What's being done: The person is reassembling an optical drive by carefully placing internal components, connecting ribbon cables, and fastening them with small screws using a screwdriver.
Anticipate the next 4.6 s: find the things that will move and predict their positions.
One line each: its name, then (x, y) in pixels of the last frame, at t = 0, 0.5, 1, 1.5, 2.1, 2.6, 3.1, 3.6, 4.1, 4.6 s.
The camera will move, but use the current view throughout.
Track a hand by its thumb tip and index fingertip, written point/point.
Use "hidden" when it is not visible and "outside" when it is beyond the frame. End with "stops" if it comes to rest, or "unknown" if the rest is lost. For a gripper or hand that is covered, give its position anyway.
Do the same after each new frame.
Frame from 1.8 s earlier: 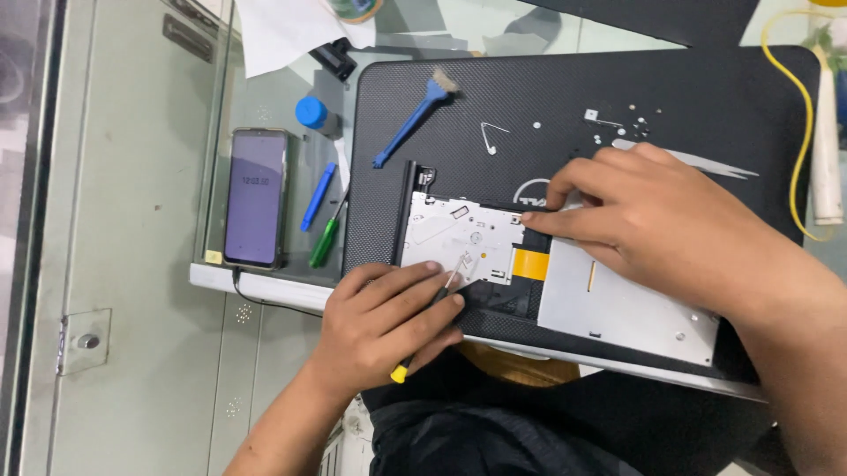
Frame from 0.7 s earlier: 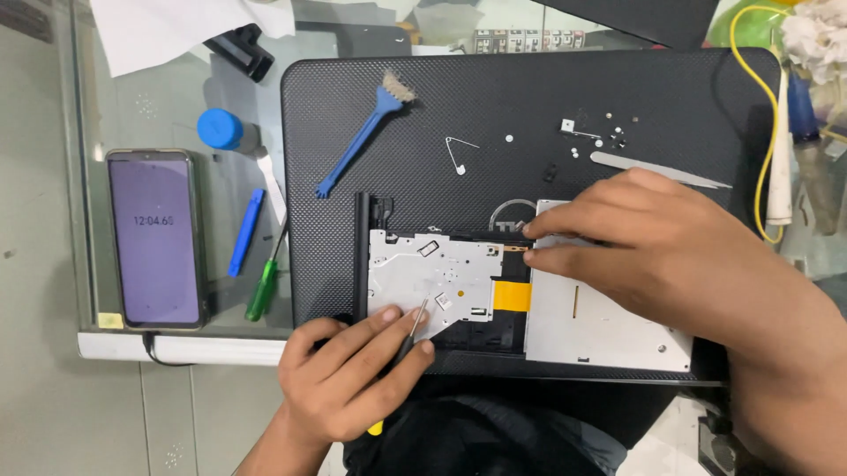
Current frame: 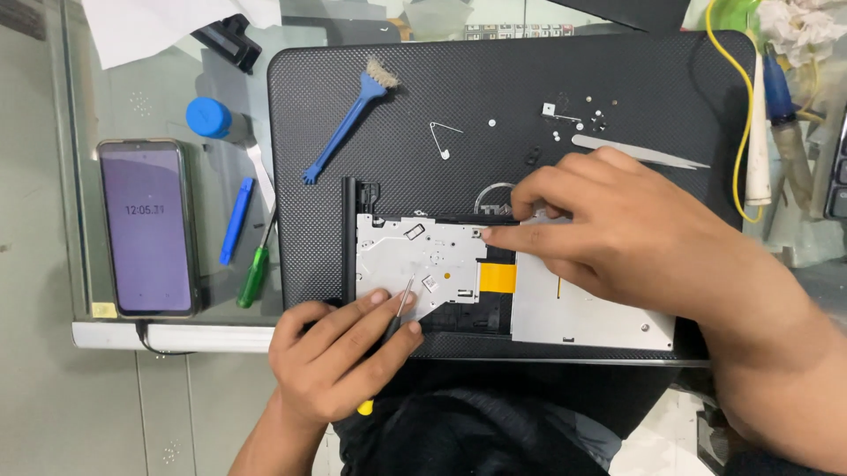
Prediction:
small black screwdriver with yellow cap: (388, 344) (393, 351) (387, 346) (444, 201) (481, 119) (426, 161) (258, 186) (257, 206) (391, 310) (415, 317)
left hand: (409, 319)/(410, 331) (416, 330)/(415, 337) (418, 335)/(420, 332) (424, 156)/(480, 127) (480, 133)/(465, 116) (432, 175)/(430, 162) (335, 170)/(334, 169) (335, 180)/(328, 185) (424, 297)/(427, 305) (414, 317)/(449, 306)
right hand: (536, 237)/(489, 239) (522, 349)/(493, 236) (672, 93)/(653, 81) (622, 113)/(595, 98) (612, 123)/(595, 96) (618, 130)/(593, 99) (612, 131)/(592, 98) (580, 164)/(561, 133) (581, 158)/(566, 124) (589, 161)/(569, 120)

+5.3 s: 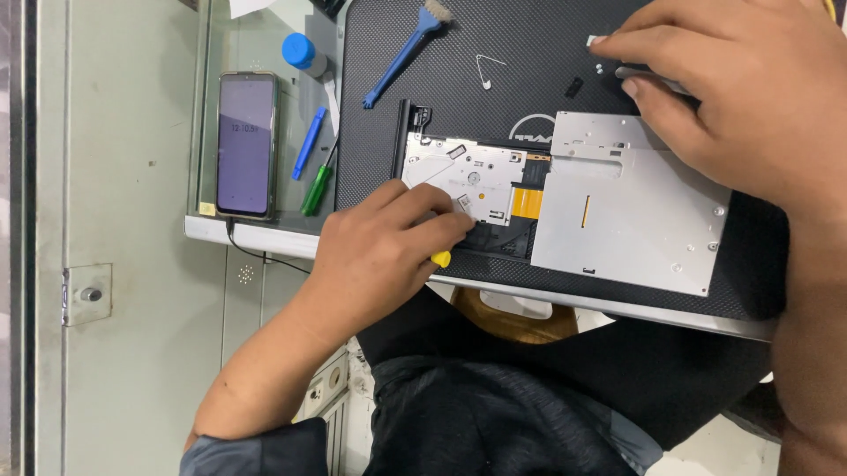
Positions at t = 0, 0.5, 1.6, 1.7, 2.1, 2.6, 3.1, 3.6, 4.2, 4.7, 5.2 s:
small black screwdriver with yellow cap: (437, 257) (421, 247) (437, 228) (441, 226) (432, 239) (450, 229) (432, 250) (447, 243) (444, 284) (453, 282) (432, 258)
left hand: (411, 225)/(460, 225) (441, 212)/(450, 219) (441, 212)/(442, 210) (445, 213)/(439, 208) (423, 229)/(438, 223) (440, 231)/(456, 220) (457, 220)/(456, 217) (465, 211)/(455, 221) (441, 219)/(461, 223) (427, 225)/(455, 221) (404, 228)/(461, 218)
right hand: (631, 73)/(600, 42) (629, 74)/(603, 50) (624, 92)/(599, 56) (626, 92)/(600, 57) (623, 93)/(597, 54) (623, 96)/(595, 58) (624, 101)/(590, 66) (627, 91)/(595, 58) (629, 88)/(598, 56) (624, 102)/(590, 67) (626, 111)/(581, 82)

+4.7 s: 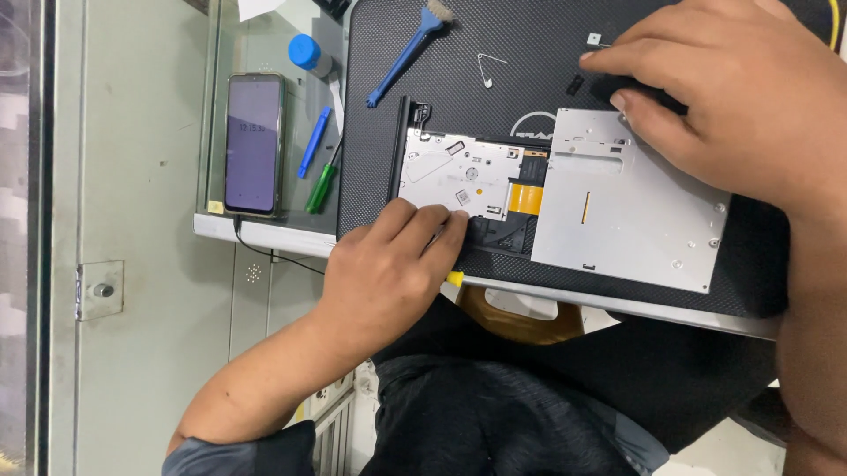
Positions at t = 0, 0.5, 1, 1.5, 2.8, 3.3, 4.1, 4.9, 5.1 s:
small black screwdriver with yellow cap: (451, 276) (431, 253) (424, 259) (422, 232) (421, 239) (383, 225) (405, 166) (426, 168) (424, 170)
left hand: (425, 220)/(453, 216) (404, 223)/(460, 213) (431, 204)/(455, 210) (444, 202)/(459, 207) (427, 190)/(453, 208) (435, 199)/(450, 191) (423, 181)/(433, 184) (441, 182)/(442, 195) (439, 184)/(436, 201)
right hand: (622, 96)/(588, 62) (625, 105)/(579, 77) (621, 111)/(579, 76) (622, 112)/(580, 78) (621, 111)/(581, 75) (623, 109)/(583, 74) (493, 221)/(469, 209) (506, 228)/(474, 216) (505, 227)/(473, 215)

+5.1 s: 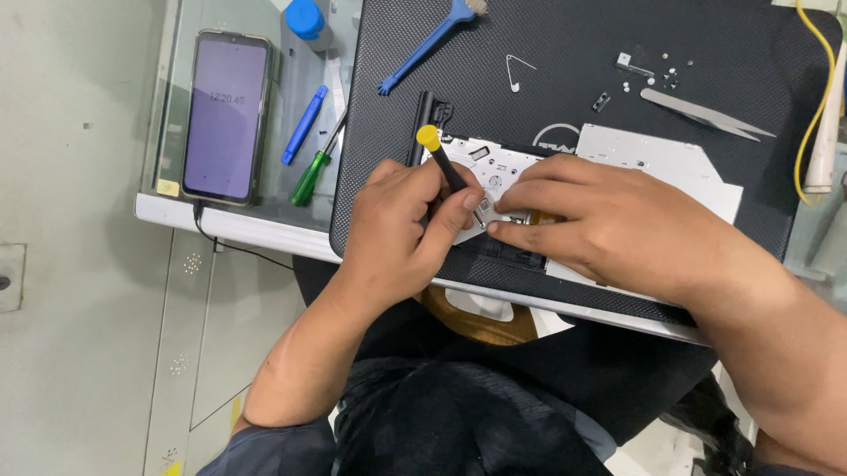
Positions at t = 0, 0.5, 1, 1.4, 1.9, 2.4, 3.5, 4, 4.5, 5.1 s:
small black screwdriver with yellow cap: (453, 177) (482, 219) hidden hidden hidden hidden hidden (524, 209) (616, 186) (556, 247)
left hand: (471, 195)/(459, 212) (486, 227)/(514, 187) (512, 229)/(494, 221) (522, 231)/(529, 224) (495, 232)/(538, 238) (535, 234)/(550, 218) (472, 234)/(520, 249) (455, 248)/(446, 200) (455, 232)/(463, 189) (422, 224)/(434, 212)
right hand: (527, 245)/(494, 229) (531, 240)/(501, 229) (526, 241)/(511, 233) (523, 239)/(518, 233) (523, 240)/(512, 225) (526, 236)/(516, 229) (475, 235)/(485, 210) (477, 224)/(518, 210) (608, 199)/(604, 198) (560, 240)/(532, 222)

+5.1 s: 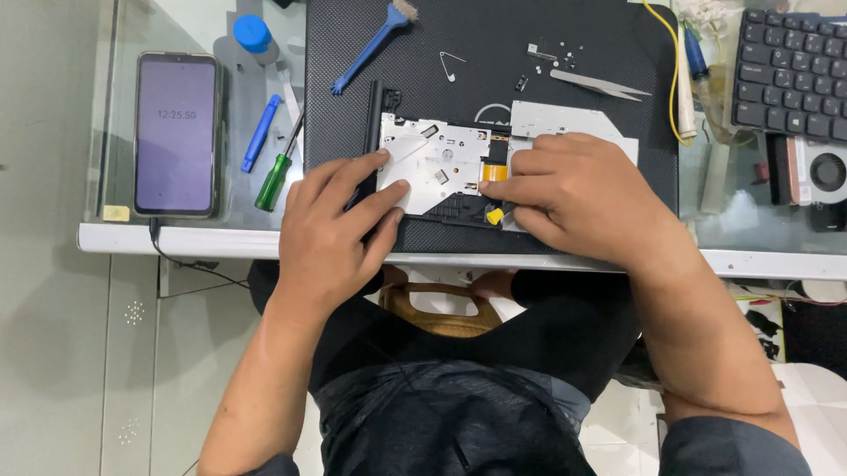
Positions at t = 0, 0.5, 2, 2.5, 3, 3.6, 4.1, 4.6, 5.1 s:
small black screwdriver with yellow cap: (511, 209) (502, 206) (528, 187) (549, 138) (555, 149) (511, 204) (506, 213) (508, 213) (515, 191)
silver perforated metal cover plate: (429, 163) (430, 160) (432, 127) (449, 100) (451, 106) (441, 161) stops
left hand: (393, 203)/(402, 189) (399, 205)/(403, 182) (392, 200)/(364, 150) (391, 200)/(377, 147) (386, 203)/(371, 145) (352, 204)/(384, 158) (362, 208)/(393, 178) (365, 201)/(386, 166) (400, 210)/(396, 177)
right hand: (513, 202)/(487, 191) (503, 190)/(477, 180) (522, 146)/(493, 138) (535, 118)/(510, 100) (550, 133)/(516, 113) (513, 174)/(487, 177) (503, 187)/(487, 188) (515, 194)/(483, 189) (486, 200)/(481, 160)

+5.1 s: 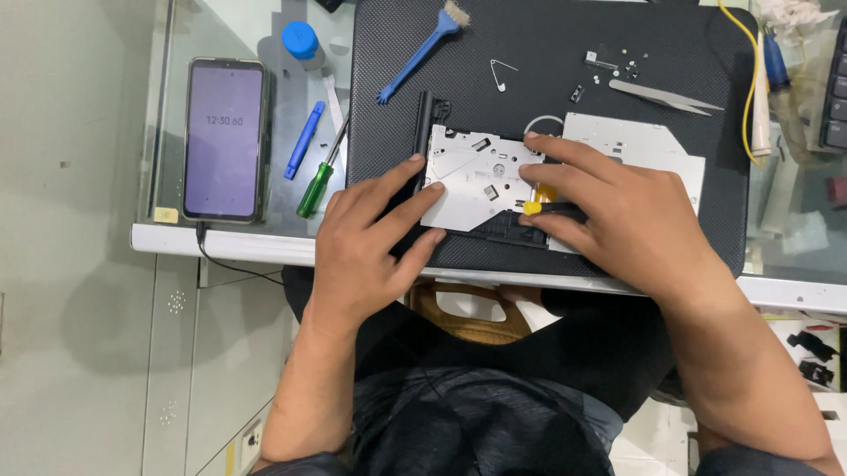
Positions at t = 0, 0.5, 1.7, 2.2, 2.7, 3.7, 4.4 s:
small black screwdriver with yellow cap: (561, 208) (539, 219) (525, 225) (522, 224) (521, 222) (534, 226) (485, 151)
silver perforated metal cover plate: (478, 177) (474, 176) (469, 179) (465, 179) (463, 181) (478, 178) (481, 215)
left hand: (440, 225)/(437, 190) (427, 221)/(437, 198) (407, 196)/(430, 162) (398, 200)/(424, 158) (401, 183)/(416, 163) (467, 210)/(456, 185) (490, 145)/(519, 86)
right hand: (529, 216)/(526, 173) (539, 214)/(509, 193) (532, 219)/(494, 202) (526, 218)/(491, 201) (527, 218)/(493, 201) (538, 224)/(497, 209) (486, 205)/(465, 205)

